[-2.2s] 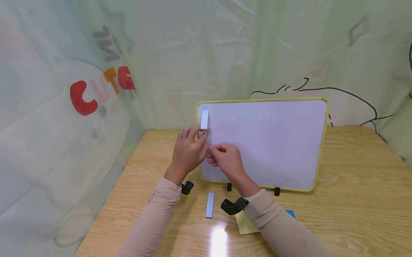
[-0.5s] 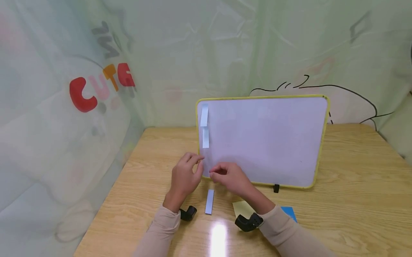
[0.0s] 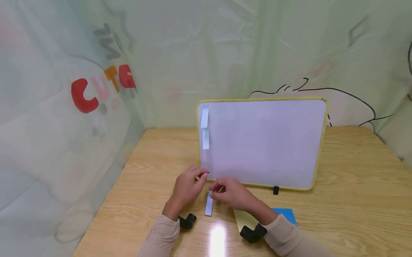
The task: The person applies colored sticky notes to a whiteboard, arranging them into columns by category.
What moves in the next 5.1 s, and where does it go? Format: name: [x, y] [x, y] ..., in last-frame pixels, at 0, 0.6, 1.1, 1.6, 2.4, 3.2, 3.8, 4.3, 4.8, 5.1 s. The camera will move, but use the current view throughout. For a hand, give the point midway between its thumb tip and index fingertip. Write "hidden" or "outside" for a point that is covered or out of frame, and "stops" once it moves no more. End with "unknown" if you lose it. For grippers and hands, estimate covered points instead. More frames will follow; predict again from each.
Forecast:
light blue sticky note strip: [209, 203] [209, 203] [208, 203] [208, 199] [208, 196] [208, 197] [211, 197] [211, 196] [211, 194] [211, 192]
left hand: [217, 174] [217, 182] [216, 183] [213, 184] [210, 191] [214, 199] [217, 198] [219, 200] [220, 198] [222, 195]
right hand: [219, 193] [217, 210] [218, 210] [217, 206] [220, 202] [218, 204] [222, 199] [220, 192] [220, 196] [222, 191]

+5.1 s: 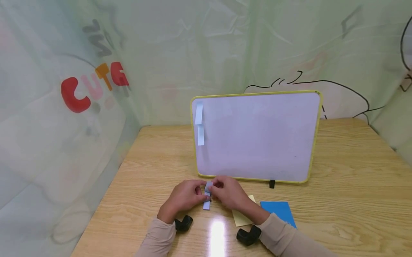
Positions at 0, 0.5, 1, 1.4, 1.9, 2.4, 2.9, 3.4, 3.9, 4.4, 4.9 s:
light blue sticky note strip: [208, 188] [210, 182] [211, 181] [211, 180] [208, 184] [209, 184] [210, 176] [209, 165] [206, 158] stops
left hand: [219, 191] [218, 192] [218, 192] [218, 192] [216, 190] [216, 187] [213, 181] [208, 170] [207, 158] [208, 155] [211, 155]
right hand: [219, 188] [222, 180] [223, 178] [221, 180] [220, 182] [220, 182] [222, 174] [219, 165] [216, 159] stops

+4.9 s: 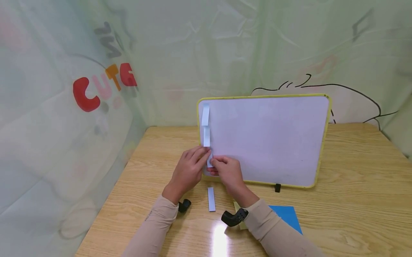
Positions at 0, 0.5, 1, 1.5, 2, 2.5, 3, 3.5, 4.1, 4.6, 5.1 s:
yellow sticky note pad: [241, 213] [241, 213] [241, 213] [241, 213] [241, 213] [241, 213] [241, 213] [241, 213] [241, 213] [252, 218] [252, 214]
yellow square sticky note: [241, 213] [241, 213] [241, 213] [241, 213] [241, 213] [241, 213] [241, 213] [241, 213] [241, 213] [252, 218] [252, 214]
left hand: [216, 156] [217, 155] [213, 154] [212, 154] [215, 154] [216, 153] [215, 161] [231, 174] [241, 189] stops
right hand: [220, 159] [220, 159] [220, 161] [220, 161] [220, 162] [221, 163] [230, 166] [242, 182] [258, 193] [258, 217] [259, 215]

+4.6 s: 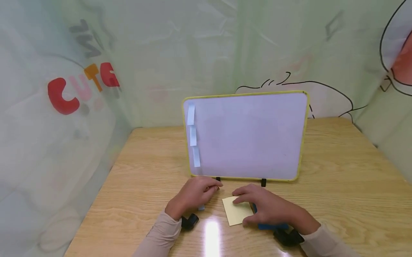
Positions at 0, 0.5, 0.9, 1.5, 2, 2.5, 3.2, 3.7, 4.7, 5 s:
yellow square sticky note: [238, 211] [238, 207] [235, 200] [238, 193] [239, 190] [237, 196] [238, 193] [241, 187] [243, 176] [245, 175]
left hand: [230, 186] [227, 186] [226, 185] [232, 197] [234, 202] stops
right hand: [246, 212] [247, 209] [247, 203] [250, 193] [251, 189] [247, 197] [251, 191] [254, 186] [261, 176] [263, 174]

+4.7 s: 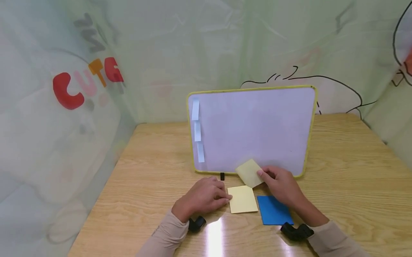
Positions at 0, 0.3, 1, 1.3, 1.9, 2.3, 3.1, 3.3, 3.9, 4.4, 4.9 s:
yellow square sticky note: [250, 173] [252, 172] [251, 170] [249, 168] [242, 157] [236, 145] [229, 121] [229, 114] [229, 103] stops
left hand: [239, 200] [239, 200] [239, 200] [239, 200] [242, 194] [237, 186] [221, 149] [218, 142] [214, 131] [213, 119] [218, 110]
right hand: [267, 173] [268, 171] [266, 170] [265, 167] [257, 156] [253, 143] [248, 119] [248, 114] [248, 106] [243, 111] [243, 111]

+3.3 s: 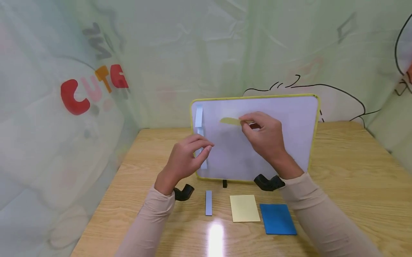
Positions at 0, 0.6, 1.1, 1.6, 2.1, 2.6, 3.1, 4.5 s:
yellow square sticky note: [232, 121] [232, 110] [231, 113] [230, 112] [231, 112] [231, 114] [229, 116] [222, 111]
left hand: [221, 148] [217, 138] [216, 126] [221, 117] [225, 115] [228, 117] [229, 121] [232, 126]
right hand: [251, 121] [251, 114] [246, 119] [246, 118] [246, 119] [245, 120] [244, 120] [233, 117]

